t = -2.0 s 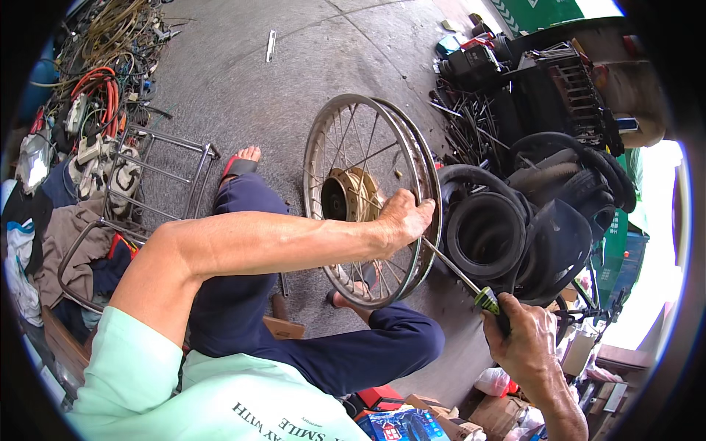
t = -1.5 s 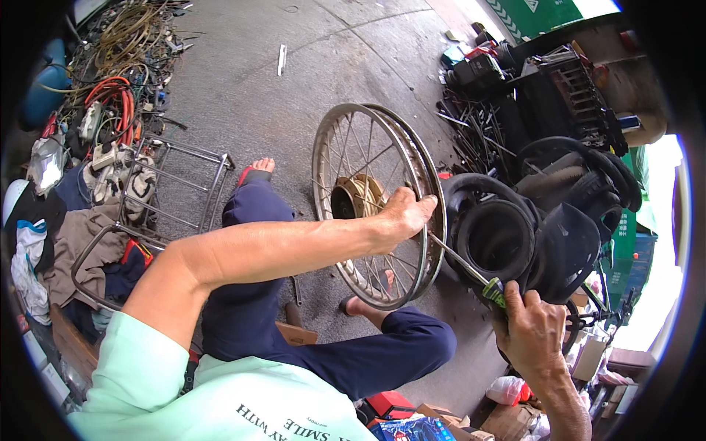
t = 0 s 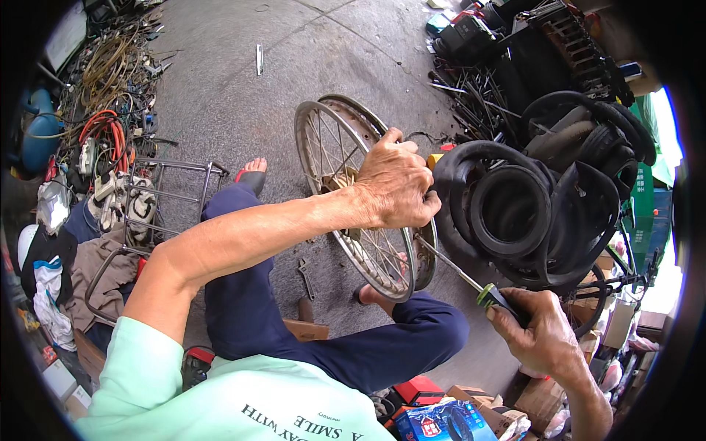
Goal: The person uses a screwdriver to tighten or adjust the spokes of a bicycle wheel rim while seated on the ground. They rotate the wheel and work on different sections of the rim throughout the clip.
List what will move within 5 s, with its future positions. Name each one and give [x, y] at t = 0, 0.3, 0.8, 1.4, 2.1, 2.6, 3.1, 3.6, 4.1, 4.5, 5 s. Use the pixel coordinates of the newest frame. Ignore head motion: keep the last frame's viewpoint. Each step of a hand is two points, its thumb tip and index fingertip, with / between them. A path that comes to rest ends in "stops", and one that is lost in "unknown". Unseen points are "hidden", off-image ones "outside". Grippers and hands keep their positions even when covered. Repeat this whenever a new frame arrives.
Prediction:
spoked metal wheel with brass-coloured hub: [364, 198] [369, 203] [367, 206] [372, 212] [368, 207] [371, 198] [369, 190] [366, 188] [369, 187] [366, 186] [371, 192]
green and black screwdriver: [484, 293] [486, 298] [471, 317] [477, 317] [483, 303] [491, 264] [499, 219] [503, 208] [501, 198] [500, 186] [507, 231]
left hand: [428, 200]/[410, 189] [431, 212]/[415, 201] [430, 207]/[413, 198] [433, 223]/[417, 212] [431, 206]/[412, 199] [426, 178]/[405, 172] [412, 147]/[398, 141] [409, 141]/[391, 138] [409, 140]/[394, 139] [408, 137]/[387, 135] [405, 222]/[423, 174]
right hand: [493, 316]/[498, 308] [506, 325]/[509, 291] [487, 318]/[476, 340] [487, 339]/[506, 317] [503, 320]/[520, 304] [591, 299]/[568, 290] [545, 222]/[563, 212] [598, 208]/[573, 198] [599, 195]/[580, 173] [600, 174]/[568, 170] [529, 235]/[530, 234]

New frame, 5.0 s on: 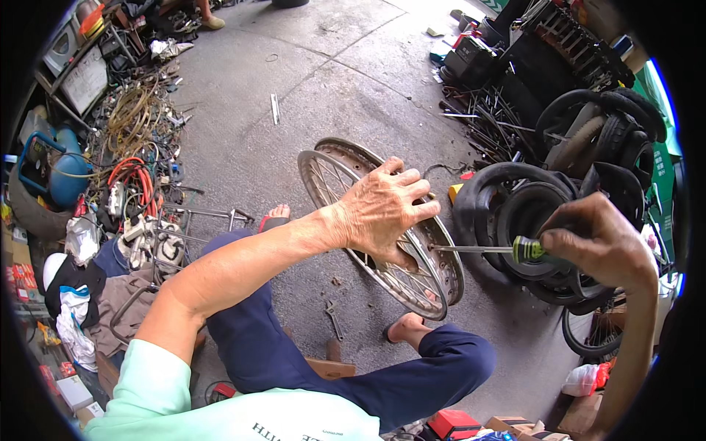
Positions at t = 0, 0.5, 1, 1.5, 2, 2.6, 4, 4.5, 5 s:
spoked metal wheel with brass-coloured hub: [382, 228] [381, 227] [384, 230] [382, 234] [387, 238] [381, 241] [379, 241] [374, 244] [372, 246]
green and black screwdriver: [520, 249] [515, 282] [513, 299] [513, 317] [511, 325] [515, 322] [513, 321] [506, 328] [499, 337]
left hand: [418, 255]/[432, 205] [413, 242]/[422, 210] [404, 233]/[427, 215] [413, 249]/[433, 238] [420, 247]/[439, 237] [419, 255]/[433, 247] [412, 253]/[436, 234] [406, 257]/[426, 241] [399, 261]/[424, 247]
right hand: [542, 250]/[545, 249] [525, 300]/[540, 296] [520, 309]/[528, 316] [517, 324]/[528, 331] [515, 343]/[534, 322] [520, 342]/[534, 324] [525, 351]/[544, 328] [532, 359]/[541, 332] [516, 364]/[526, 334]

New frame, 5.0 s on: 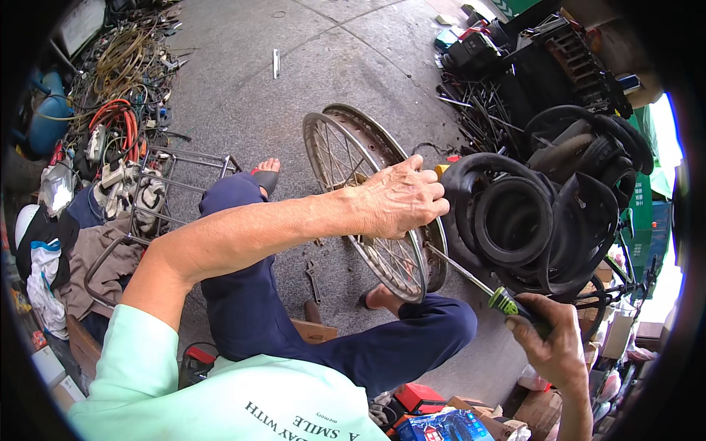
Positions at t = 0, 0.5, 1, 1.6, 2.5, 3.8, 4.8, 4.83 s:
spoked metal wheel with brass-coloured hub: [376, 203] [371, 202] [372, 203] [371, 198] [370, 196] [371, 192] [379, 183] [383, 184]
green and black screwdriver: [496, 298] [490, 310] [495, 294] [501, 279] [505, 271] [505, 261] [513, 204] [519, 205]
left hand: [400, 221]/[427, 209] [398, 221]/[422, 212] [398, 224]/[423, 212] [397, 213]/[422, 197] [397, 211]/[422, 195] [416, 205]/[417, 184] [419, 183]/[413, 154] [418, 183]/[410, 154]
right hand: [512, 323]/[520, 297] [504, 330]/[506, 323] [541, 304]/[543, 291] [530, 301]/[546, 288] [522, 313]/[544, 273] [540, 284]/[557, 265] [561, 199]/[570, 201] [563, 201]/[570, 201]

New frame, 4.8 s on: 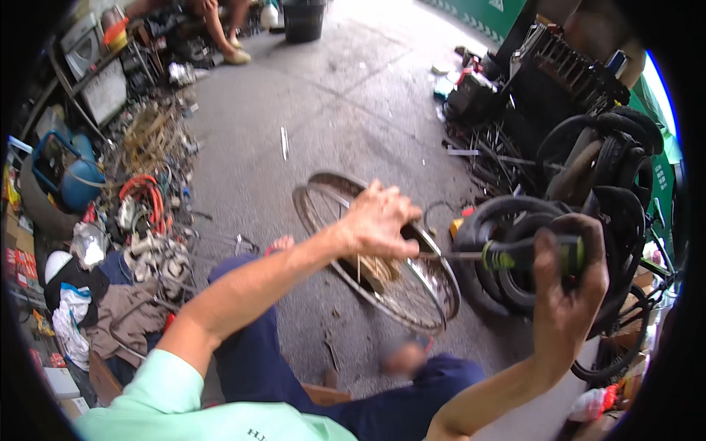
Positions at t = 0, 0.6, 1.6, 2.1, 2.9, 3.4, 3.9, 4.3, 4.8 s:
spoked metal wheel with brass-coloured hub: [377, 254] [383, 255] [397, 261] [399, 262] [400, 263] [393, 262] [387, 258] [381, 256] [379, 255]
green and black screwdriver: [494, 256] [509, 258] [503, 261] [508, 265] [506, 262] [521, 316] [415, 341] stops
left hand: [410, 249]/[402, 220] [421, 262]/[422, 242] [413, 252]/[413, 246] [420, 257]/[409, 240] [419, 251]/[406, 237] [422, 255]/[418, 242] [429, 233]/[421, 227] [320, 286]/[322, 292] [337, 279]/[342, 289]
right hand: [544, 237]/[558, 233] [540, 242]/[557, 235] [532, 233]/[554, 240] [537, 239]/[553, 238] [537, 239]/[554, 231] [587, 288]/[585, 280] [432, 294]/[435, 280] [435, 302]/[442, 294] [438, 303]/[446, 297]

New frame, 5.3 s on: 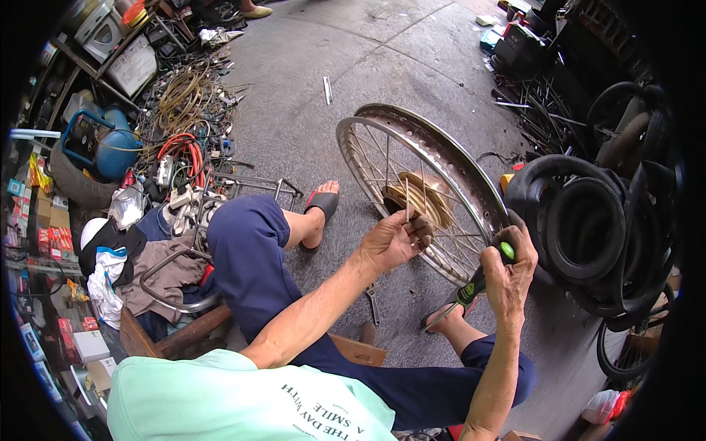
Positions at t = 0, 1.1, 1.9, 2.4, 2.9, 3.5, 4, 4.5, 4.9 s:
left hand: [409, 206]/[417, 209] [381, 214]/[377, 218] [389, 194]/[384, 202] [403, 193]/[399, 205] [404, 156]/[404, 171] [413, 181]/[403, 183] [373, 216]/[355, 183] [380, 216]/[382, 218] [396, 195]/[393, 203]

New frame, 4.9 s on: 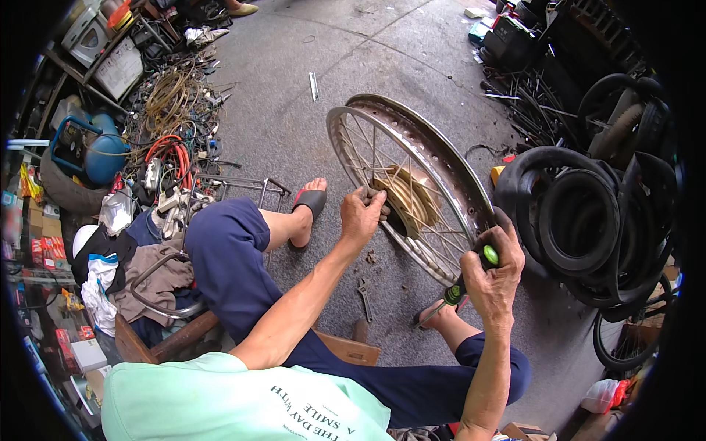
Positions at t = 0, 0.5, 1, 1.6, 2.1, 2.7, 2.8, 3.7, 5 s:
green and black screwdriver: [453, 294] [454, 295] [459, 294] [488, 284] [501, 258] stops
left hand: [384, 192]/[382, 200] [375, 214]/[375, 220] [388, 190]/[385, 201] [412, 103]/[398, 101] [389, 163]/[388, 160] [397, 164]/[409, 159] [399, 169]/[408, 161] [373, 155]/[375, 150] [343, 108]/[348, 108]
right hand: [472, 256]/[481, 249] [472, 249]/[480, 247] [471, 252]/[480, 246] [494, 243]/[505, 218] [511, 217]/[518, 199] stops

